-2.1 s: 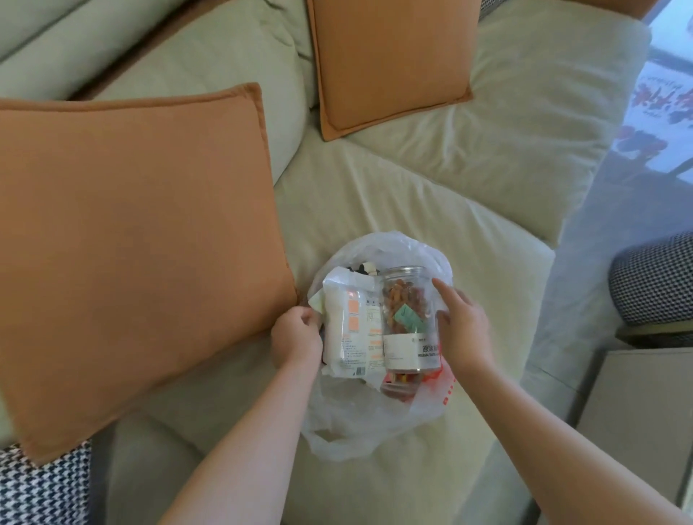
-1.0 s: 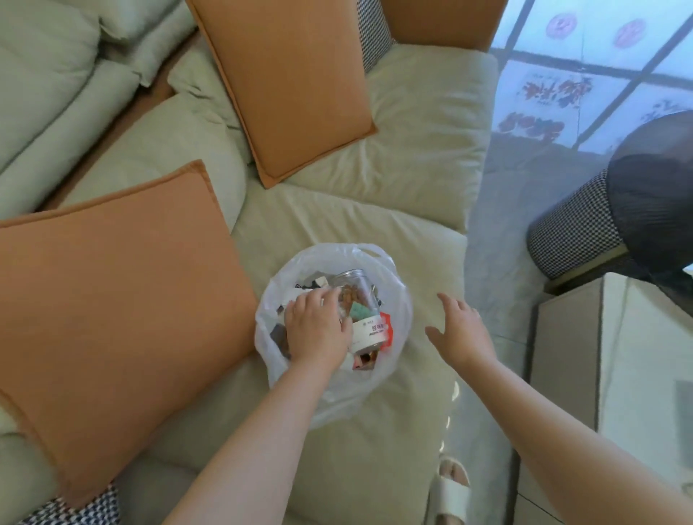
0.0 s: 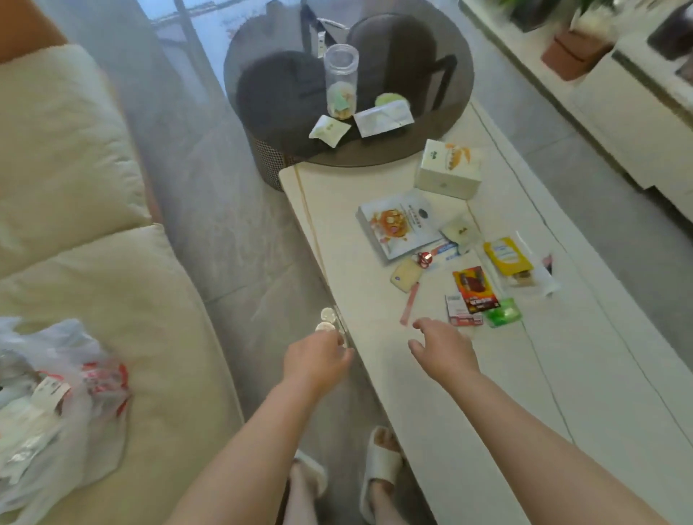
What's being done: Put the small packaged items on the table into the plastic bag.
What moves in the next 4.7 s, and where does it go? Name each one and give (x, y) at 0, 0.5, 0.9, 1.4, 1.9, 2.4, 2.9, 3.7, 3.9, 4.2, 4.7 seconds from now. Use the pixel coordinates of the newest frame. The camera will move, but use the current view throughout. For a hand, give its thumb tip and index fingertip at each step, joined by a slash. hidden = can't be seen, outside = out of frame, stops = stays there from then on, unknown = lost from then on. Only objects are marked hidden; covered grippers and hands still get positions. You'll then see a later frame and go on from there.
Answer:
red and orange battery pack: (475, 289) (475, 289) (475, 289) (478, 296) (473, 297) (436, 284) (318, 311) outside outside outside (14, 416)
yellow packet with clear snack packet: (509, 258) (509, 258) (509, 258) (503, 258) (502, 264) (502, 273) (388, 287) (6, 410) outside outside outside
left hand: (351, 343)/(343, 343) (453, 335)/(435, 333) (477, 293)/(468, 284) (482, 285)/(479, 264) (477, 287)/(464, 270) (441, 268)/(434, 264) (311, 300)/(296, 305) outside outside outside outside
right hand: (412, 334)/(413, 318) (517, 346)/(516, 337) (523, 316)/(525, 313) (513, 268)/(533, 260) (510, 271)/(526, 271) (510, 272)/(517, 287) (395, 296)/(405, 301) outside outside outside outside

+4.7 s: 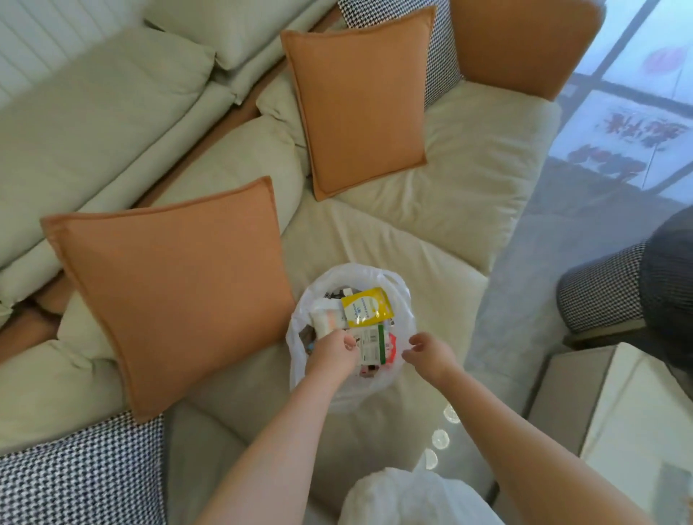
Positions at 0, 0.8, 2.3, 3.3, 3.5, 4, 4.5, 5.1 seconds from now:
left hand: (355, 344)/(356, 341) outside/(536, 516) outside outside outside outside outside outside
right hand: (405, 351)/(411, 340) outside outside outside outside outside outside outside

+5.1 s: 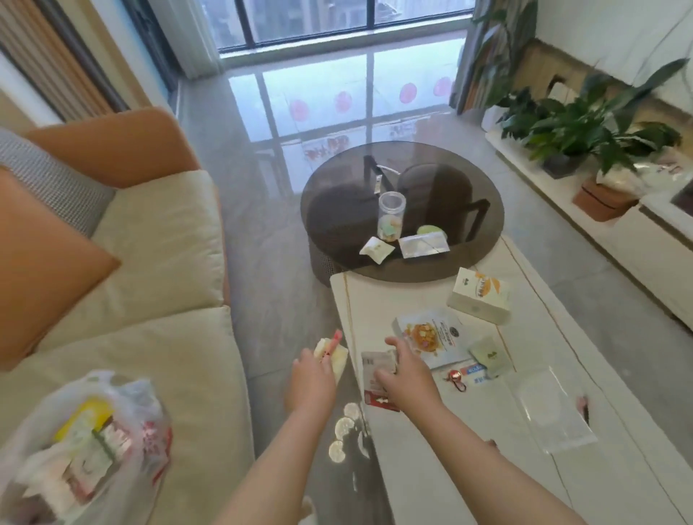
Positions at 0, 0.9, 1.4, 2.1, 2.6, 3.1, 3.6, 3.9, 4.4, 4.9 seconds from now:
pink stick sachet: (332, 344) outside outside hidden hidden hidden hidden hidden hidden hidden
pale yellow small packet: (332, 359) outside (5, 496) (10, 522) (10, 522) hidden hidden hidden hidden hidden
red and white card packet: (380, 379) (96, 455) (84, 434) (50, 440) (50, 440) (50, 440) hidden hidden hidden hidden
small green packet: hidden (52, 488) (50, 466) outside outside hidden hidden hidden hidden hidden
small clear packet with red end: (497, 456) (497, 456) (497, 456) (497, 456) (497, 456) (497, 456) (497, 456) (497, 456) (493, 448) (487, 446)
red round keychain: (456, 378) (456, 378) (456, 378) (456, 378) (456, 378) (456, 378) (456, 378) (456, 378) (456, 378) (462, 391)
left hand: (324, 352)/(317, 362) outside outside (27, 437)/(37, 448) (113, 448)/(113, 455) (326, 430)/(311, 428) (484, 426)/(460, 416) (500, 413)/(481, 404) (476, 404)/(471, 397) (462, 383)/(464, 378)
right hand: (383, 367)/(383, 339) (20, 441)/(57, 426) (26, 417)/(45, 420) (94, 396)/(106, 386) (178, 428)/(196, 420) (370, 436)/(387, 424) (545, 464)/(549, 464) (560, 464)/(566, 465) (503, 451)/(504, 443) (479, 469)/(490, 454)

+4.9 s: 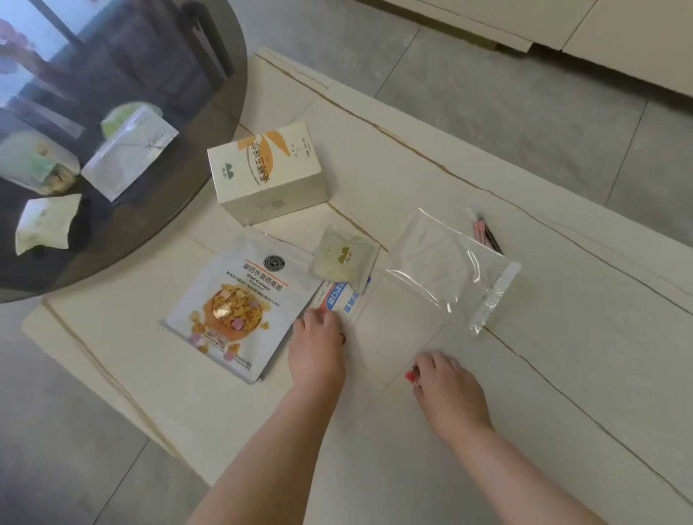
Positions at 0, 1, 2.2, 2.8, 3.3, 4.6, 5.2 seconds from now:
small clear packet with red end: (414, 375) (442, 286) (464, 303) (457, 328) (383, 395) hidden hidden
red round keychain: (341, 338) (358, 284) hidden hidden outside hidden hidden
pale green tea sachet: (344, 258) (352, 253) (365, 294) (355, 325) (173, 499) hidden hidden
flat translucent white pouch: (450, 270) (445, 262) (438, 325) (424, 359) outside hidden hidden
left hand: (330, 333)/(330, 320) (356, 287)/(341, 243) (364, 309)/(333, 299) (350, 334)/(345, 345) (186, 510)/outside unknown
right hand: (421, 428)/(422, 398) (426, 296)/(438, 271) (451, 301)/(460, 308) (430, 335)/(435, 328) (319, 475)/(322, 438) unknown

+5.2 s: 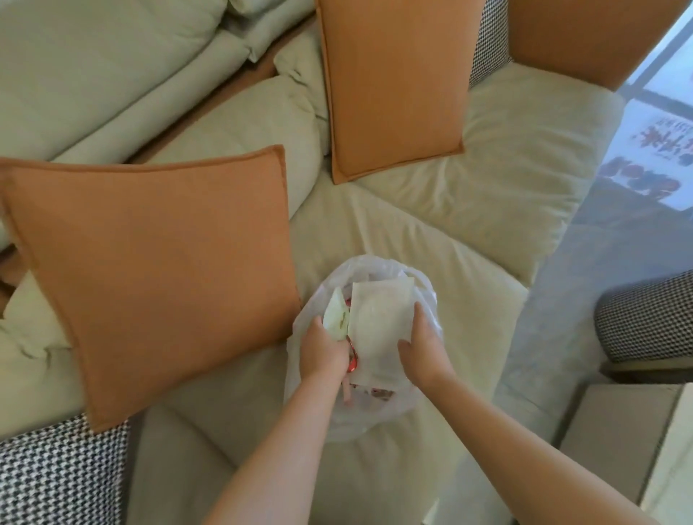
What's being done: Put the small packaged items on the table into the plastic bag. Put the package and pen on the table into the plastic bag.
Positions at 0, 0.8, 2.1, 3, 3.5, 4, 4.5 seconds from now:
left hand: (336, 335)/(337, 327) (414, 384)/(409, 359) outside outside outside outside outside
right hand: (408, 338)/(409, 298) (483, 429)/(492, 402) outside outside outside outside outside

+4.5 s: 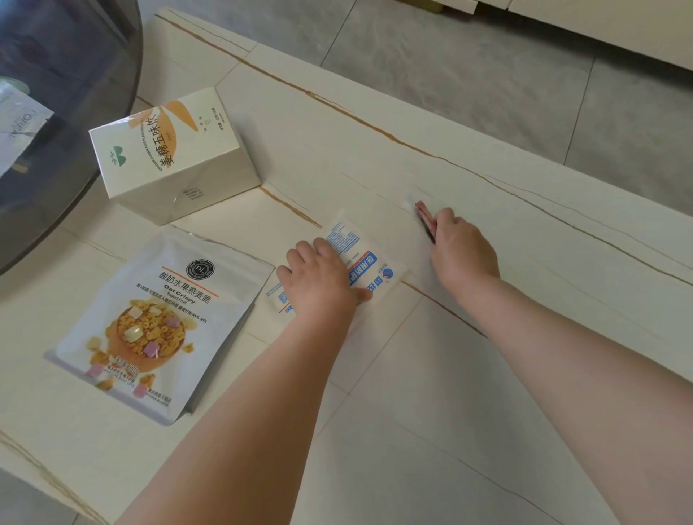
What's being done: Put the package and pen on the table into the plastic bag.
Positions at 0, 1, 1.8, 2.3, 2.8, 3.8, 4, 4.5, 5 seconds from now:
white and blue face mask package: (341, 271) outside hidden hidden hidden hidden hidden hidden hidden
pink stick sachet: (426, 217) (323, 407) hidden hidden hidden hidden hidden hidden hidden
black pen: (426, 226) (329, 430) hidden hidden hidden hidden hidden hidden hidden
left hand: (368, 289)/(319, 250) (243, 501)/(211, 457) unknown
right hand: (446, 236)/(444, 223) (308, 429)/(322, 377) unknown

